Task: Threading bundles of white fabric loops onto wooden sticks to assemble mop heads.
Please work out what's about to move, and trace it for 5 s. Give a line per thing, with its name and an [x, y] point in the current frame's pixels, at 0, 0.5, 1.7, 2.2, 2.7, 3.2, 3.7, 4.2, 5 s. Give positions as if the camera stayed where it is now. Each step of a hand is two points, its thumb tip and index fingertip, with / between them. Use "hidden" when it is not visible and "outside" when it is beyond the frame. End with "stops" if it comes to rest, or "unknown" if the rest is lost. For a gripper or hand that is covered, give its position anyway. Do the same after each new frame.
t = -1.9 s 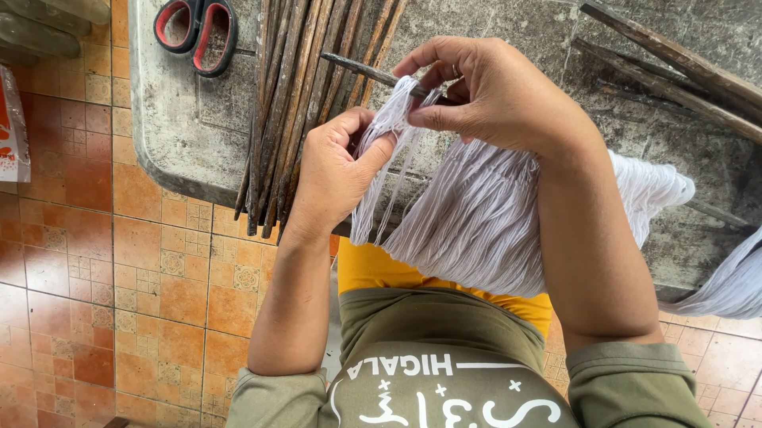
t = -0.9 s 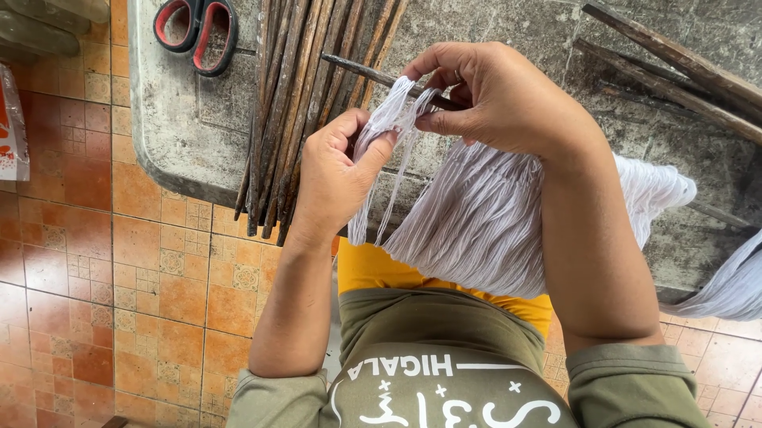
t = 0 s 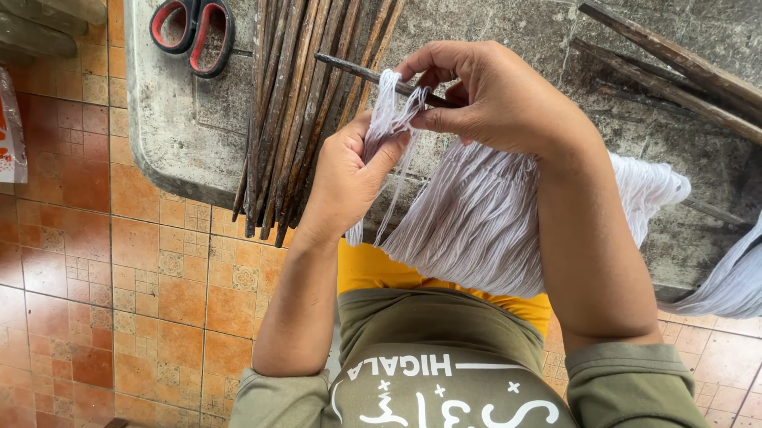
dark stick loaded with white loops: [493, 197] [496, 196] [488, 209] [486, 211] [486, 210] [489, 207] stops
small bundle of white loops: [379, 143] [356, 147] [405, 174] [394, 176] [393, 173] [395, 171] [392, 171] [388, 170] [386, 169]
left hand: [406, 134]/[410, 124] [358, 117]/[376, 136] [390, 224]/[400, 248] [408, 153]/[405, 152] [401, 147]/[400, 150] [381, 143]/[392, 139] [401, 147]/[394, 122] [380, 140]/[378, 139] [387, 138]/[381, 137]
right hand: [411, 122]/[395, 85] [460, 145]/[442, 115] [400, 122]/[401, 117] [403, 139]/[390, 97] [405, 136]/[389, 88] [410, 136]/[393, 96] [411, 134]/[392, 92] stops

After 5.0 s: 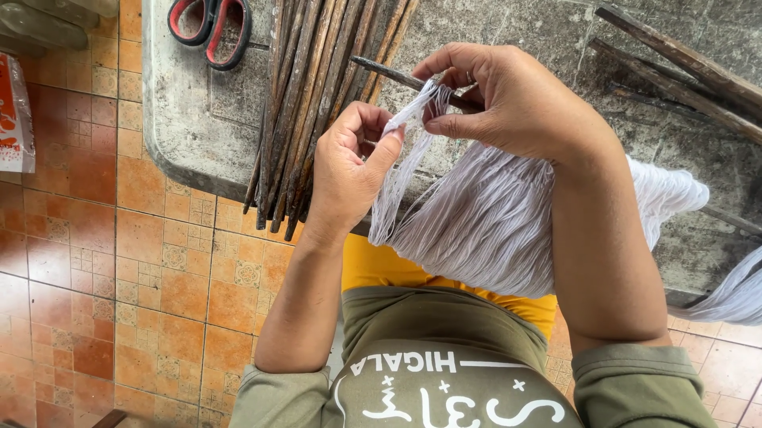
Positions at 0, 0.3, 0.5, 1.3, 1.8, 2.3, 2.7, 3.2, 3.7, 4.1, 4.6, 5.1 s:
small bundle of white loops: [399, 162] [399, 160] [399, 160] [399, 161] [401, 161] [403, 162] [402, 162] [398, 172] [394, 197] [397, 188] [400, 183] [405, 190]
light brown wooden stick: hidden hidden hidden hidden hidden hidden hidden hidden [332, 28] [164, 251] [165, 234] [175, 222]
left hand: [401, 131]/[395, 131] [405, 141]/[403, 120] [417, 146]/[409, 120] [423, 136]/[401, 138] [422, 135]/[414, 137] [423, 138]/[416, 140] [416, 140]/[412, 131] [368, 112]/[385, 60] [331, 84]/[345, 69] [180, 274]/[174, 217] [210, 214]/[178, 210] [262, 193]/[238, 174]
right hand: [428, 129]/[412, 84] [426, 126]/[411, 85] [426, 123]/[410, 82] [426, 123]/[413, 83] [423, 130]/[410, 78] [430, 123]/[418, 79] [429, 124]/[418, 81] [461, 137]/[468, 114] [465, 161]/[454, 138] [465, 152]/[442, 125] [469, 142]/[436, 110] [468, 144]/[434, 109]

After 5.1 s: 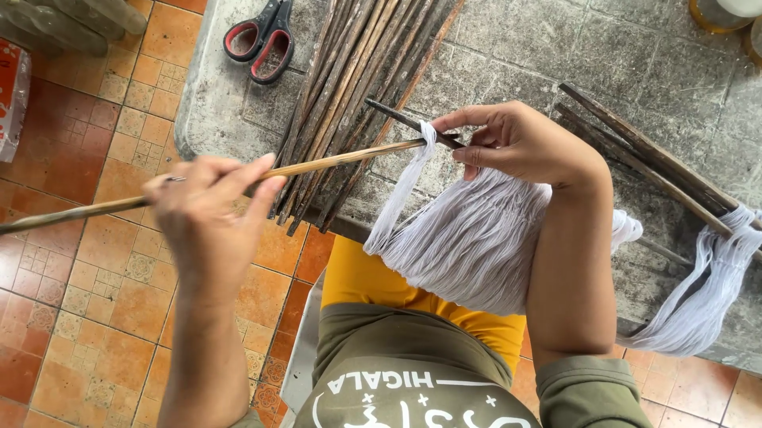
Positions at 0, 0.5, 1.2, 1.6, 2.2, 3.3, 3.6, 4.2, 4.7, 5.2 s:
dark stick loaded with white loops: [483, 229] [479, 239] [515, 236] [515, 236] [515, 236] [515, 236] [515, 236] [482, 235] [490, 232] [494, 229]
small bundle of white loops: [401, 190] [339, 183] [713, 270] [680, 320] [720, 291] [704, 271] [705, 277] stops
light brown wooden stick: [208, 187] [321, 67] [597, 171] [709, 214] [740, 196] [735, 187] [733, 185] [672, 168] stops
bunch of sticks threaded with white loops: [702, 202] [702, 202] [702, 202] [702, 202] [710, 194] [727, 193] [732, 185] [700, 178] stops
left hand: [283, 176]/[268, 156] [316, 115]/[319, 123] unknown
right hand: [455, 160]/[431, 131] [442, 170]/[412, 135] outside [595, 404]/[579, 408] outside [709, 222]/outside [693, 216]/outside [437, 181]/[444, 180] [457, 185]/[450, 157] [462, 182]/[451, 150]

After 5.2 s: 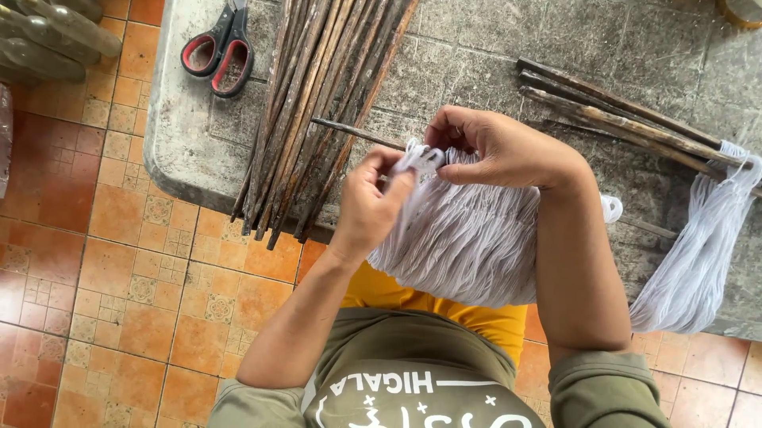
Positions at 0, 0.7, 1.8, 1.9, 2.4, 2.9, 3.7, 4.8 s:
small bundle of white loops: [399, 200] [393, 198] [381, 225] [379, 220] [388, 204] [386, 198] [386, 197] [392, 194]
left hand: [417, 178]/[413, 173] [408, 168]/[407, 171] [337, 338]/[329, 339] [339, 318]/[333, 318] [403, 210]/[409, 230] [412, 184]/[397, 166] [419, 156]/[410, 122] [421, 166]/[415, 133]
right hand: [438, 177]/[423, 145] [443, 176]/[426, 149] [452, 166]/[422, 146] [442, 166]/[414, 142] [386, 156]/[384, 138] [392, 158]/[389, 136] [424, 163]/[412, 132] [419, 156]/[412, 130]

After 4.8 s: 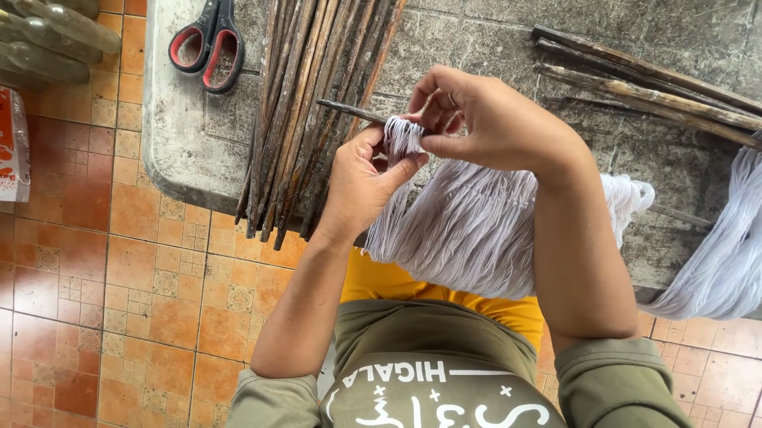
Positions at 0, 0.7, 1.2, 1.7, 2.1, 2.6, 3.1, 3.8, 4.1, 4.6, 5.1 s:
dark stick loaded with white loops: [488, 212] [483, 213] [468, 218] [472, 214] [473, 212] [472, 214] [474, 213] [474, 212] stops
small bundle of white loops: [395, 188] [392, 199] [382, 189] [383, 185] [386, 184] [381, 182] stops
left hand: [425, 156]/[418, 119] [376, 281]/[376, 280] [394, 156]/[390, 151] [399, 174]/[387, 149] [386, 172]/[384, 161] [369, 163]/[366, 153] [379, 165]/[377, 164] [379, 160]/[375, 165] [382, 167]/[374, 166] [382, 163]/[379, 148] [391, 165]/[380, 168]
right hand: [422, 146]/[414, 117] [431, 147]/[402, 124] [387, 142]/[381, 121] [388, 150]/[380, 120] [392, 152]/[381, 120] [390, 152]/[383, 122] [391, 151]/[385, 121] [399, 152]/[386, 121] [391, 159]/[381, 120] [395, 153]/[380, 118] [397, 154]/[382, 116]

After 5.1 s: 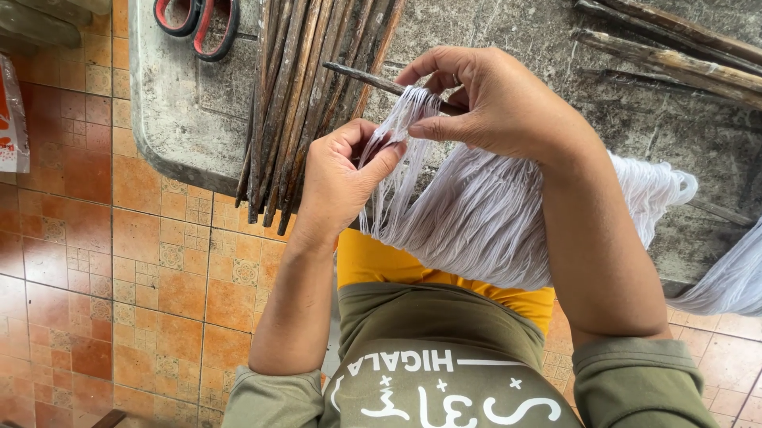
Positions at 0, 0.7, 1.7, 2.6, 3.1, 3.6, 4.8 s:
dark stick loaded with white loops: [500, 197] [504, 197] [504, 197] [504, 205] [504, 208] [495, 213] [497, 205]
small bundle of white loops: [394, 160] [395, 160] [391, 160] [385, 168] [404, 173] [390, 181] [393, 170]
left hand: [405, 147]/[393, 150] [406, 147]/[397, 145] [399, 140]/[397, 128] [377, 112]/[383, 70] [392, 227]/[412, 226] [397, 164]/[393, 146] [401, 155]/[395, 132]
right hand: [413, 134]/[397, 90] [418, 127]/[404, 90] [434, 132]/[417, 99] [446, 147]/[446, 136] [419, 113]/[426, 124] [401, 143]/[400, 149] [405, 130]/[415, 139]

